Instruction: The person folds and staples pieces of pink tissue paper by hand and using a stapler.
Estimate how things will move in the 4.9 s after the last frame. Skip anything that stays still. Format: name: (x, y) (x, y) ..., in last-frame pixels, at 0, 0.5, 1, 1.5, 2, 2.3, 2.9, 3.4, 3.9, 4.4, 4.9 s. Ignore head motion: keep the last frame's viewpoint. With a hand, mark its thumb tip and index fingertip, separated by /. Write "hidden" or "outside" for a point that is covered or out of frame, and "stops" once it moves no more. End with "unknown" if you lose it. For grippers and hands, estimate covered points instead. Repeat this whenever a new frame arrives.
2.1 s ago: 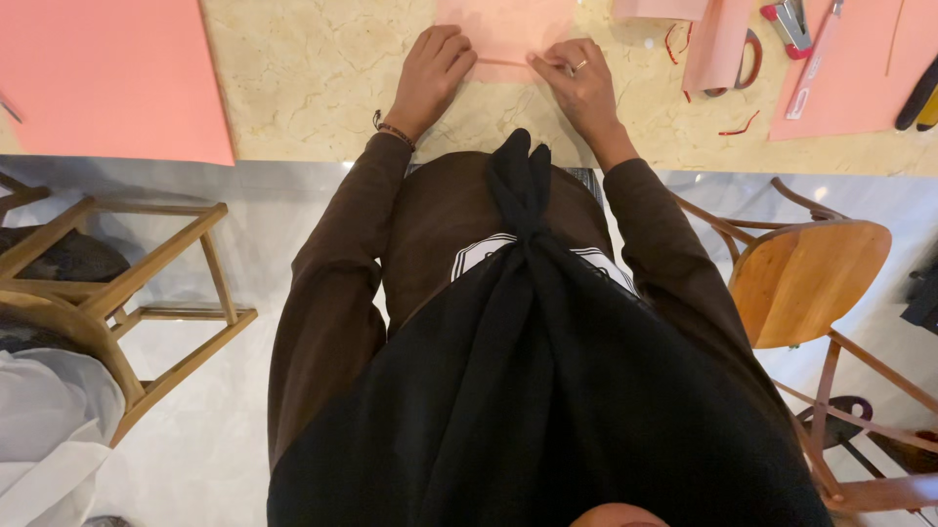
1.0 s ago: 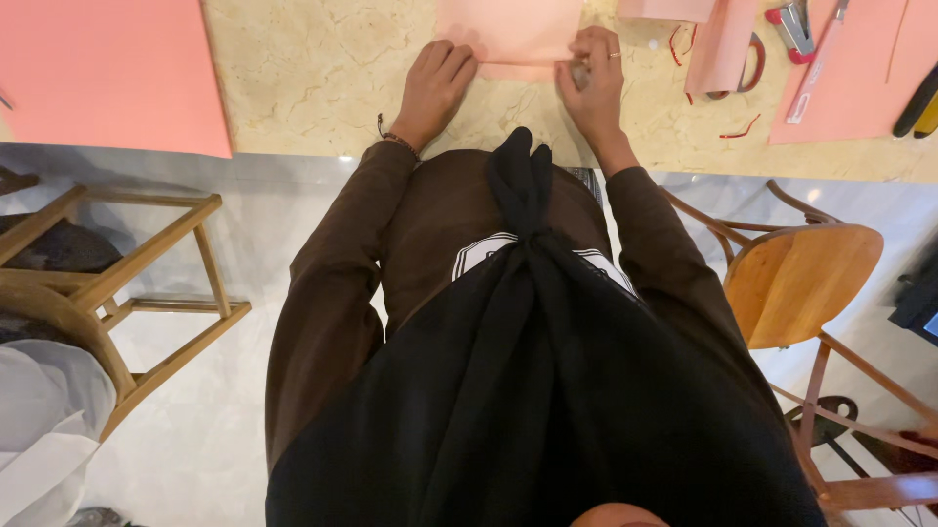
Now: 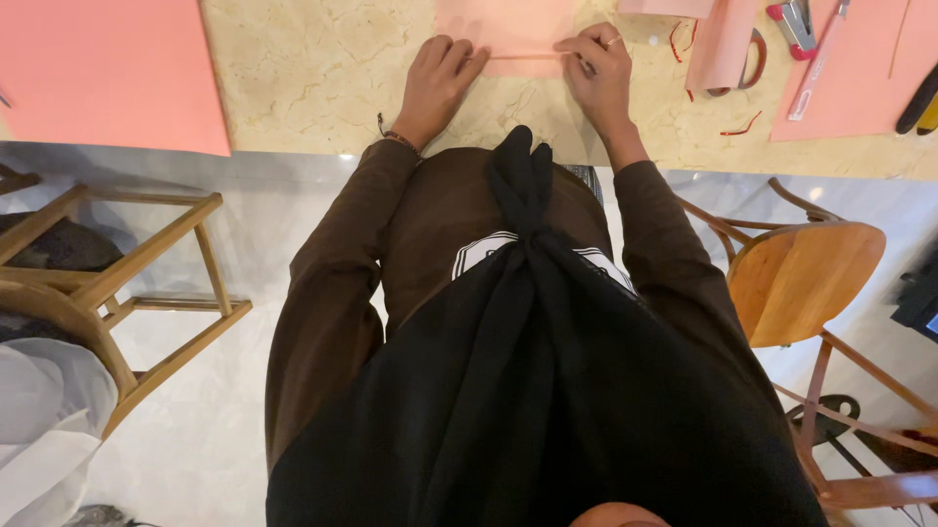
left hand: (472, 50)/(494, 47) (477, 53)/(494, 49) (472, 76)/(496, 48) (466, 94)/(488, 58) (470, 53)/(472, 45) (489, 51)/(483, 2) (485, 51)/(475, 39) (480, 51)/(467, 56) (470, 54)/(464, 47) (456, 52)/(461, 41) (516, 105)/(497, 37)
right hand: (565, 45)/(548, 42) (543, 65)/(528, 59) (534, 64)/(531, 60) (539, 61)/(534, 60) (547, 48)/(548, 54) (545, 47)/(534, 15) (538, 50)/(534, 30) (543, 56)/(531, 40) (550, 54)/(541, 54) (545, 51)/(540, 49) (542, 50)/(537, 45)

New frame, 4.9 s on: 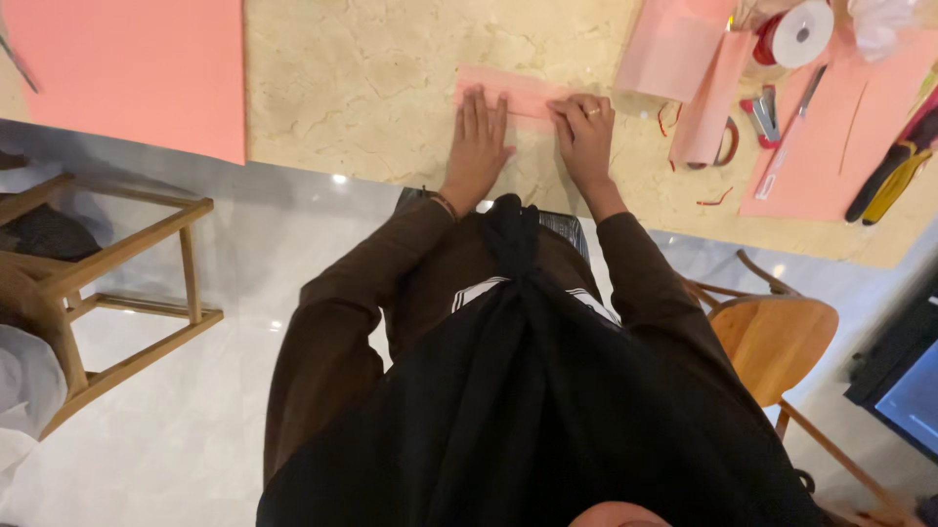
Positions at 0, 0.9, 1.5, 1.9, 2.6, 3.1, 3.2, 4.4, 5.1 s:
left hand: (520, 154)/(511, 93) (553, 158)/(526, 88) (555, 155)/(526, 82) (554, 151)/(526, 79) (552, 149)/(526, 78) (554, 149)/(526, 76) (555, 148)/(527, 77) (543, 135)/(522, 78) (575, 54)/(543, 76)
right hand: (550, 110)/(546, 105) (450, 90)/(447, 92) (461, 93)/(450, 100) (464, 96)/(463, 100) (462, 106)/(452, 106) (464, 100)/(462, 95) (460, 101)/(460, 96) (457, 79)/(455, 83) (572, 26)/(583, 33)

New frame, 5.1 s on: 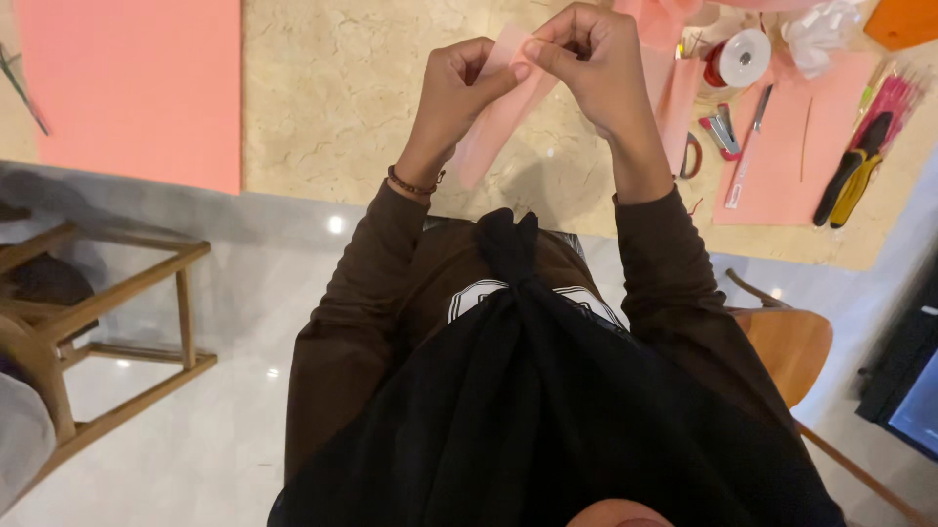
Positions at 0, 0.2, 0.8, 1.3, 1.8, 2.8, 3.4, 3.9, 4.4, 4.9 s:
pleated pink tissue paper: (501, 110) (529, 121) (564, 140) (558, 149) (584, 149) (550, 122) (695, 161) (734, 151) (754, 132) (710, 131)
small red and silver stapler: (721, 133) (721, 133) (722, 129) (702, 92) (663, 173) (601, 165) (560, 158) stops
pink tissue paper sheet: (791, 146) (791, 146) (791, 146) (791, 146) (791, 146) (791, 146) (791, 146) (791, 146) (899, 153) (884, 154)
left hand: (530, 74)/(504, 96) (570, 83)/(524, 102) (599, 116)/(582, 124) (608, 148)/(548, 119) (583, 170)/(556, 129) (590, 100)/(541, 98) (724, 124)/(716, 128) (698, 164)/(696, 125) (772, 213)/(789, 164) (710, 217)/(723, 181)
right hand: (526, 52)/(536, 57) (565, 65)/(573, 69) (708, 140)/(752, 111) (721, 120)/(711, 76) (629, 214)/(640, 170) (585, 173)/(594, 154) (679, 173)/(753, 131) (725, 156)/(776, 108) (871, 139)/(878, 118) (849, 127)/(858, 137)

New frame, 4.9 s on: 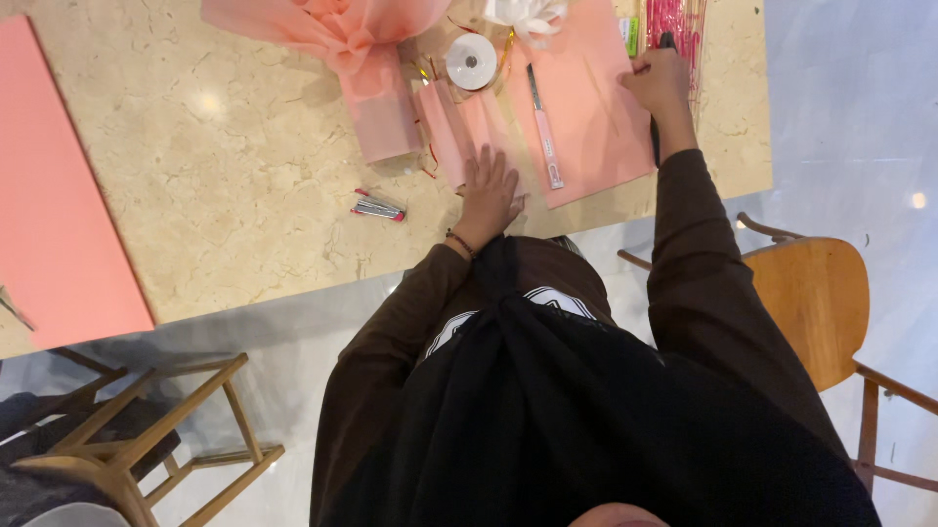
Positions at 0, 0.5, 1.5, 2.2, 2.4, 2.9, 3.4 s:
pleated pink tissue paper: (488, 135) (492, 136) (407, 167) stops
pink tissue paper sheet: (586, 105) (656, 31) (174, 142) (258, 205) (248, 210) (247, 213) (238, 218)
pink craft knife: (544, 129) (544, 129) (544, 129) (544, 129) (544, 129) (536, 98) (395, 199)
left hand: (530, 208)/(519, 174) (539, 184)/(534, 150) (83, 249)/(143, 211) (198, 248)/(191, 223) (188, 257)/(180, 231) (189, 259)/(180, 244) (288, 195)/(257, 158)
right hand: (607, 76)/(620, 81) (669, 43)/(669, 38) (183, 214)/(170, 210) (324, 211)/(321, 209) (425, 183)/(412, 172) (508, 110)/(510, 103) (356, 216)/(363, 202)

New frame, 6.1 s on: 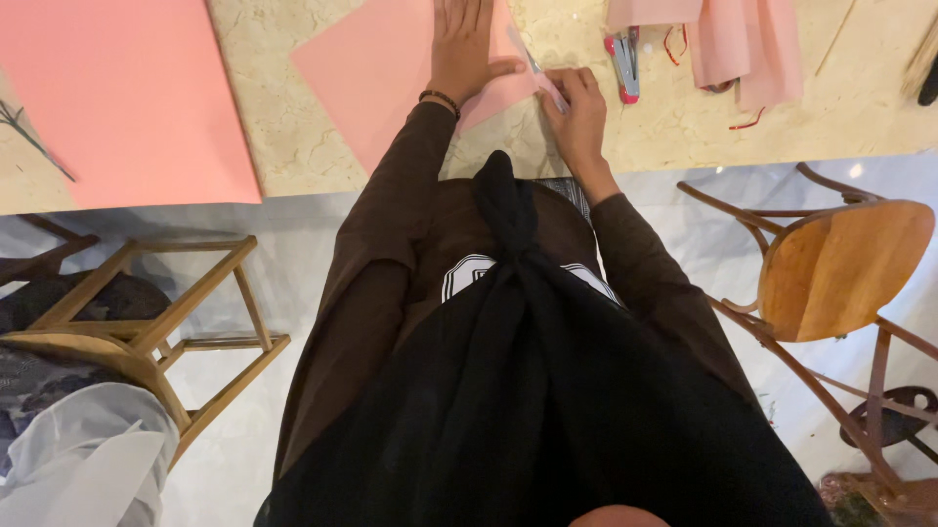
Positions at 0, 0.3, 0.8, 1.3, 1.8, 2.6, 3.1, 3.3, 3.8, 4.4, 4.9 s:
pink tissue paper sheet: hidden (403, 66) (394, 66) (398, 70) (465, 43) (425, 83) (423, 94) (417, 88) (469, 40) (500, 23) (467, 45)
pink craft knife: (541, 76) outside outside stops
right hand: (536, 84)/(538, 69) outside (496, 38)/(502, 26) (481, 17)/(492, 27) outside (414, 118)/(422, 119) (417, 82)/(438, 57) (419, 77)/(430, 71) (483, 39)/(496, 24) (515, 28)/(526, 15) (493, 35)/outside

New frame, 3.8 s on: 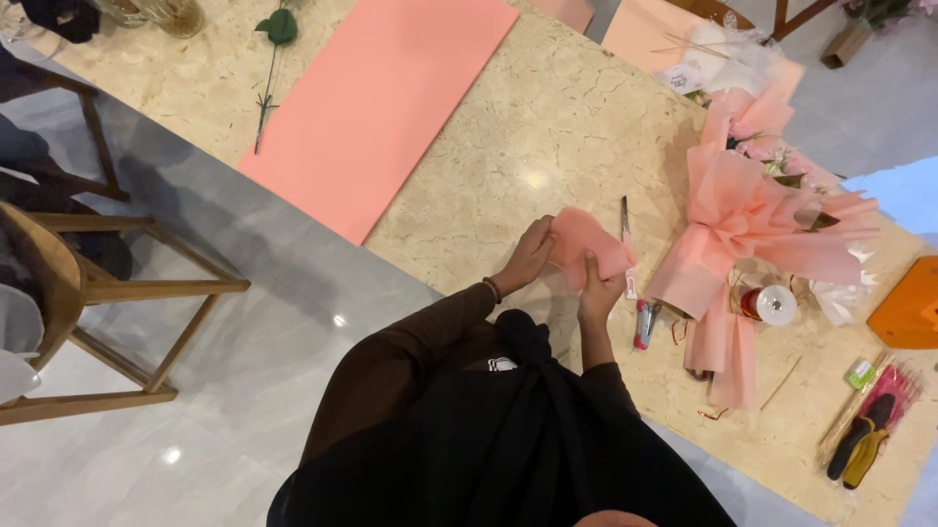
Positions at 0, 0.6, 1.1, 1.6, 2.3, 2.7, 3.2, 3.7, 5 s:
pink tissue paper sheet: (586, 246) (607, 249) (573, 252) (567, 249) (566, 252) (567, 251) (566, 251) (572, 248) hidden
pink craft knife: (627, 242) (627, 242) (627, 242) (627, 242) (627, 242) (627, 242) (627, 242) (637, 244) (571, 351)
left hand: (561, 233)/(567, 236) (588, 238)/(593, 245) (547, 241)/(541, 245) (540, 231)/(546, 223) (539, 237)/(547, 226) (539, 237)/(548, 225) (540, 236)/(548, 226) (583, 265)/(596, 250) unknown
right hand: (593, 251)/(599, 250) (612, 257)/(618, 256) (590, 256)/(627, 239) (587, 261)/(599, 240) (580, 262)/(595, 239) (581, 256)/(597, 236) (577, 254)/(594, 237) (618, 270)/(616, 244) (570, 362)/(578, 350)

